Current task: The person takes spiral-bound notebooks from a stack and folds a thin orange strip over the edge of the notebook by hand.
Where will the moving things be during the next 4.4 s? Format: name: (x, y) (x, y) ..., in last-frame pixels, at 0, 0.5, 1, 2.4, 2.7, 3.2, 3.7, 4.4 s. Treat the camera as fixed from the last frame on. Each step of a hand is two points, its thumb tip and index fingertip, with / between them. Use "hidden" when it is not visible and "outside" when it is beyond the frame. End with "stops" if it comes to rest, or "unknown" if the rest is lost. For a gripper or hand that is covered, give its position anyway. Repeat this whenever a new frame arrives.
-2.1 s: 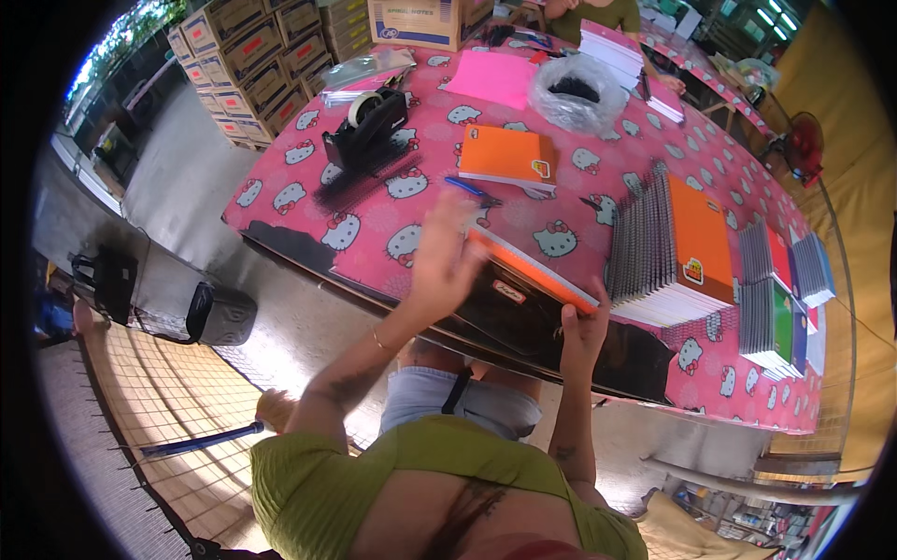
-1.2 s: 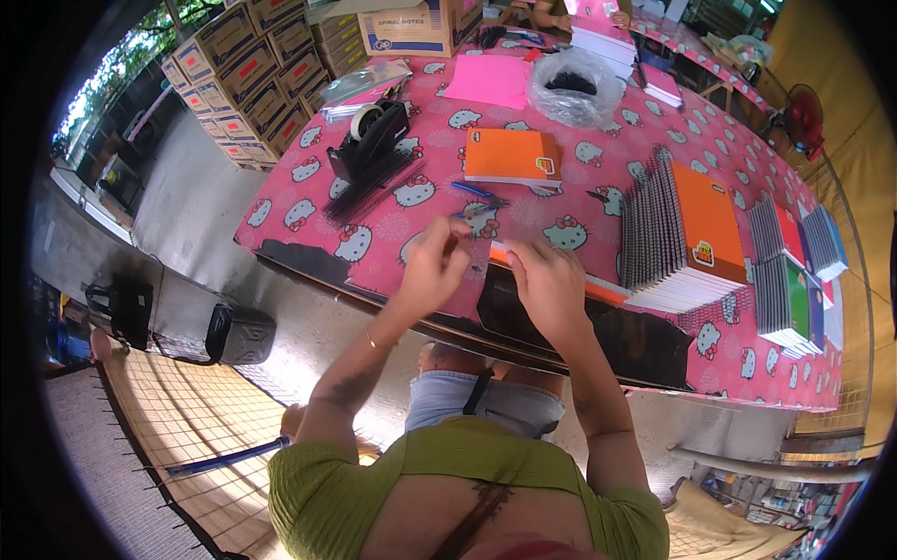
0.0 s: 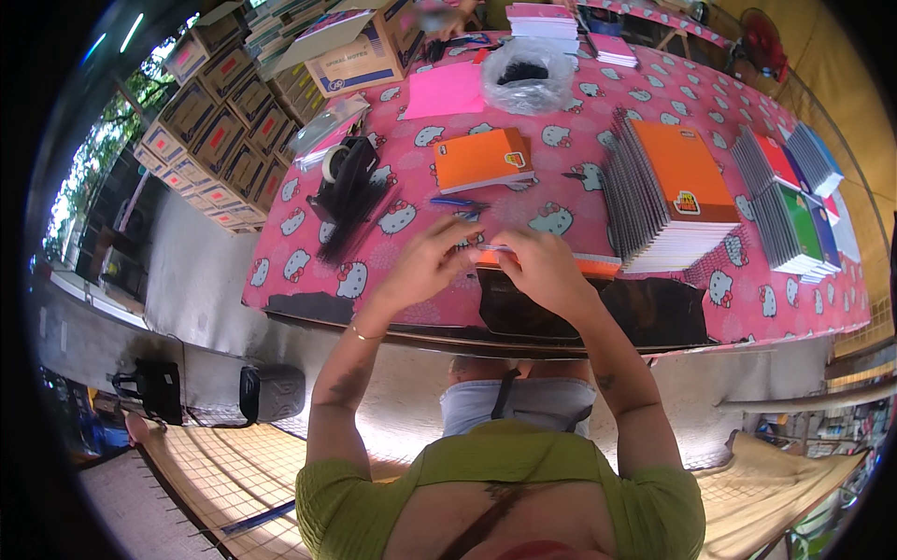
orange notebook: (547, 262) (553, 261) (558, 261) (568, 272) (563, 263) (561, 261) (552, 262) (531, 263)
thin black spiral coil: (442, 263) (441, 250) (456, 250) (476, 245) (480, 247) (504, 246) (517, 248) (519, 252)
left hand: (478, 251)/(478, 235) (480, 254)/(474, 239) (503, 267)/(483, 234) (502, 252)/(496, 238) (530, 294)/(509, 248) (538, 276)/(505, 220) (542, 299)/(532, 249) (563, 300)/(537, 238)
right hand: (498, 253)/(498, 244) (506, 254)/(508, 246) (508, 256)/(509, 249) (531, 280)/(538, 254) (534, 275)/(540, 258) (539, 272)/(540, 242) (560, 272)/(563, 260) (553, 279)/(555, 260)

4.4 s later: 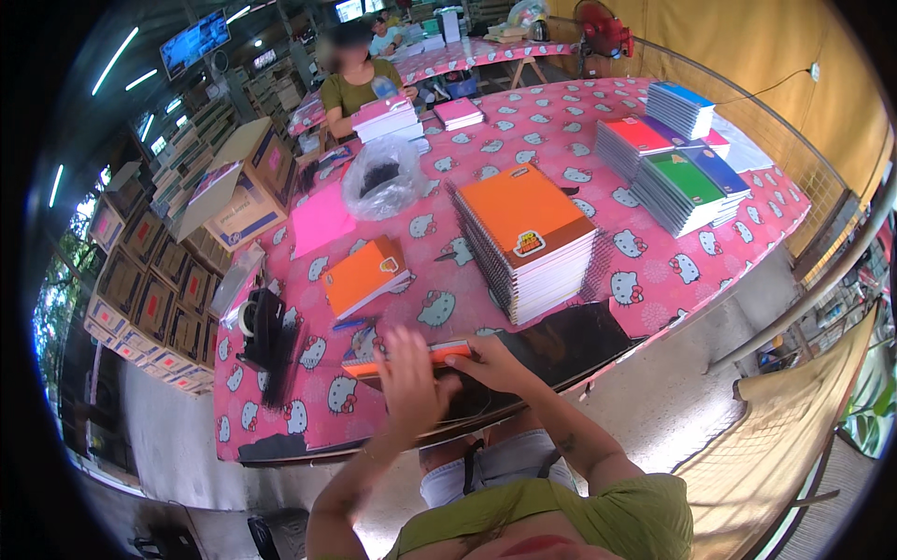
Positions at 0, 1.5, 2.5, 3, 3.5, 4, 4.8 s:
orange notebook: (411, 360) (395, 359) (527, 212) stops
orange notebook: (364, 276) (364, 276) (364, 274) (392, 267) (434, 327) (434, 331) (410, 355)
left hand: (460, 377)/(415, 335) (422, 361)/(427, 340) (373, 269)/(366, 249) (354, 278)/(361, 256) (381, 324)/(391, 305) (383, 326)/(398, 304) (325, 354)/(308, 344)
right hand: (447, 362)/(444, 345) (449, 341)/(451, 332) (496, 273)/(501, 226) (458, 313)/(470, 264) (476, 343)/(494, 299) (470, 355)/(470, 332) (485, 333)/(504, 289)

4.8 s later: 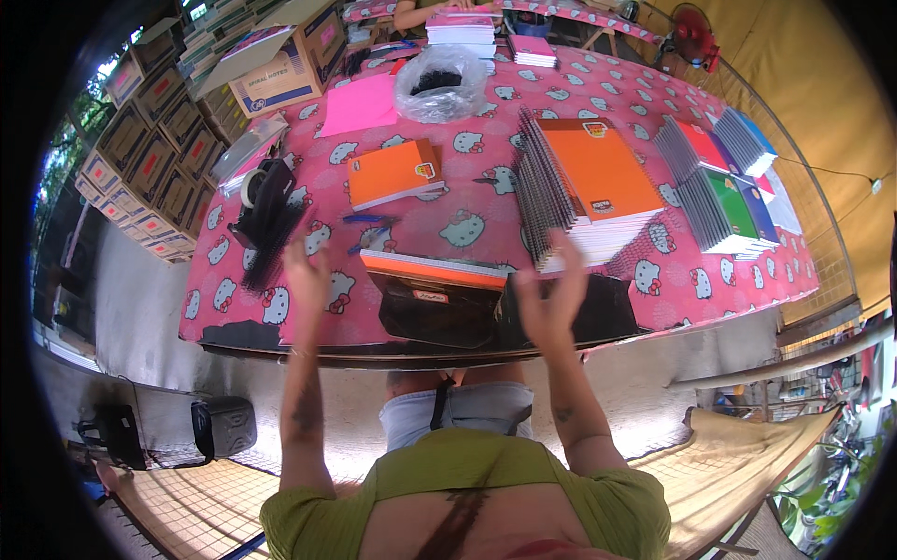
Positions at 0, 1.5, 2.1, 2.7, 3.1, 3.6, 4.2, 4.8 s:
thin black spiral coil: hidden (327, 308) (330, 298) (329, 285) (342, 276) (338, 281) (337, 274) (349, 269)
left hand: (324, 244)/(308, 229) (360, 284)/(356, 269) (369, 272)/(367, 252) (376, 270)/(376, 253) (388, 264)/(382, 246) (379, 274)/(377, 249) (367, 272)/(364, 258) (384, 274)/(384, 253)
right hand: (520, 271)/(558, 233) (387, 271)/(383, 261) (392, 273)/(390, 261) (403, 267)/(402, 260) (412, 268)/(411, 262) (409, 271)/(404, 264) (391, 266)/(390, 260) (412, 271)/(412, 261)

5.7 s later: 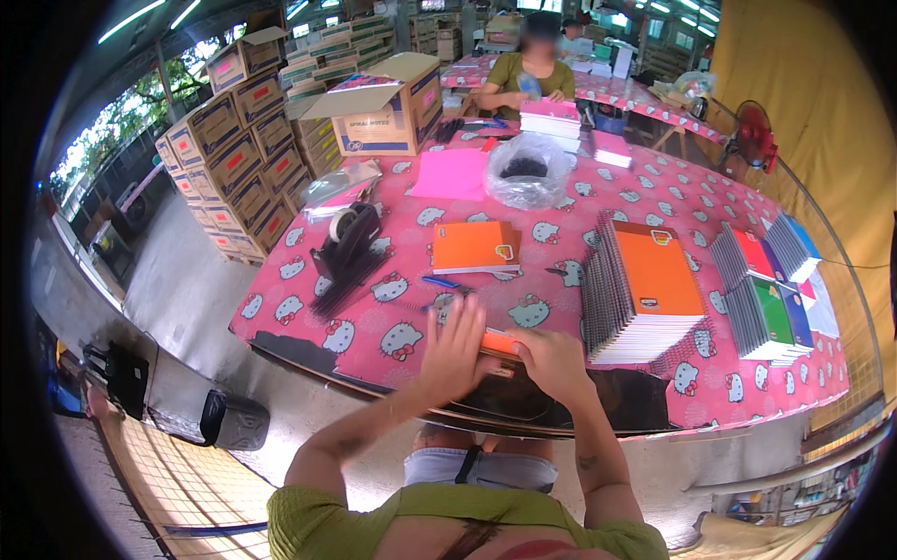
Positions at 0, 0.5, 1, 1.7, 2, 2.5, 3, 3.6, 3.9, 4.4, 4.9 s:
orange notebook: (507, 346) (511, 339) (517, 345) (511, 344) (499, 342) (493, 336) (494, 337) (500, 337) (557, 308) (659, 266) (651, 265)
thin black spiral coil: (453, 322) (466, 322) (492, 330) (498, 332) (494, 333) (490, 327) (486, 328) (496, 332) hidden hidden hidden
left hand: (496, 374)/(476, 320) (497, 357)/(480, 304) (505, 361)/(499, 324) (528, 387)/(521, 330) (534, 377)/(525, 319) (543, 379)/(533, 322) (532, 348)/(534, 335) (526, 348)/(530, 336) (500, 294)/(511, 281) (610, 282)/(638, 278) (474, 268)/(476, 252)
right hand: (516, 348)/(510, 335) (513, 341)/(508, 330) (540, 358)/(547, 335) (532, 356)/(532, 345) (530, 358)/(527, 346) (524, 359)/(518, 344) (540, 358)/(538, 343) (542, 347)/(550, 341) (615, 337)/(637, 318) (688, 311)/(700, 295) (709, 370)/(715, 356)

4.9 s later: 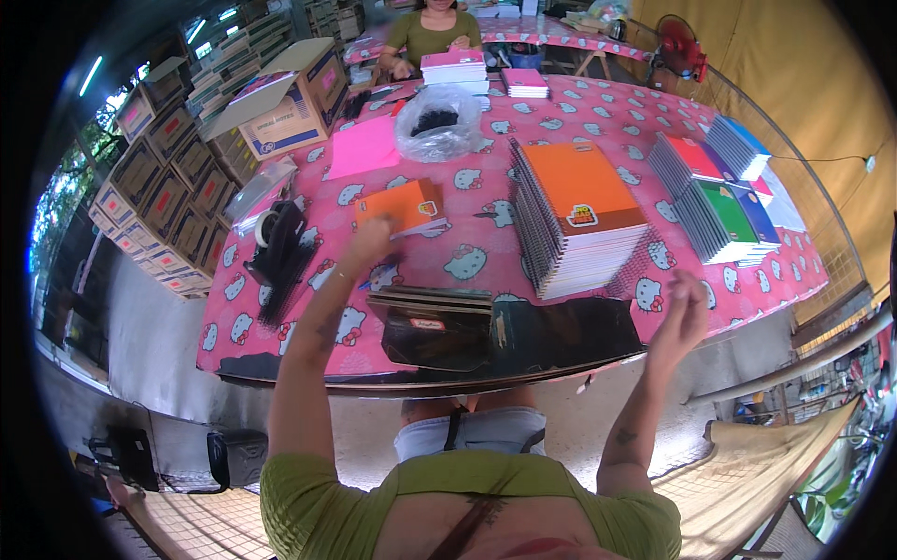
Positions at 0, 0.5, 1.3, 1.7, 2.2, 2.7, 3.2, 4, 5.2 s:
orange notebook: (397, 209) (468, 272) (467, 275) (440, 296) (450, 294) (458, 296) stops
thin black spiral coil: hidden hidden hidden hidden (311, 268) (359, 320) (363, 310) (385, 289) (424, 283)
left hand: (412, 233)/(411, 217) (431, 252)/(443, 235) (441, 268)/(453, 249) (405, 298)/(396, 275) (334, 261)/(325, 258) (391, 302)/(389, 289) (393, 293)/(390, 277) (433, 303)/(408, 263) (458, 326)/(433, 281)
right hand: (671, 287)/(674, 271) (499, 301)/(502, 285) (489, 310)/(493, 293) (472, 313)/(492, 276) (492, 300)/(512, 264) (414, 289)/(415, 283) (414, 292)/(415, 285) (440, 290)/(440, 285) (458, 296)/(452, 278)

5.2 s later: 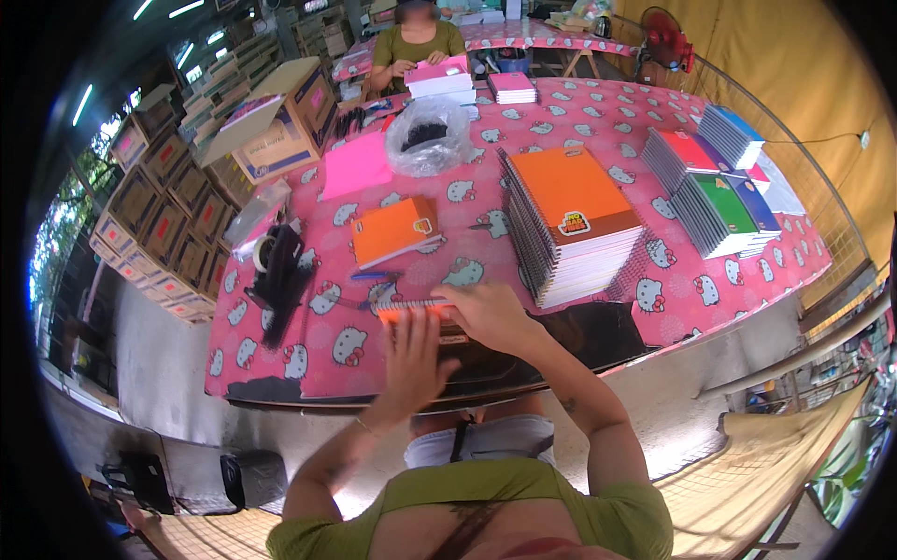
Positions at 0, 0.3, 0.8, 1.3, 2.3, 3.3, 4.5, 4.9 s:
orange notebook: (446, 309) (438, 319) (444, 317) (441, 319) (425, 320) (566, 186) stops
orange notebook: (395, 230) (395, 230) (395, 230) (395, 230) (395, 230) (395, 230) (460, 268) (472, 293)
thin black spiral coil: (413, 304) (417, 313) (429, 309) (431, 313) (425, 314) hidden hidden hidden
left hand: (451, 344)/(422, 302) (462, 359)/(444, 325) (470, 343)/(446, 297) (482, 350)/(459, 302) (471, 317)/(467, 301) (528, 161)/(514, 116) (398, 255)/(412, 229) (421, 295)/(433, 268)
right hand: (448, 314)/(441, 297) (477, 317)/(475, 268) (473, 324)/(475, 311) (480, 325)/(476, 312) (484, 323)/(479, 311) (616, 176)/(613, 149) (494, 308)/(508, 271) (492, 325)/(493, 305)

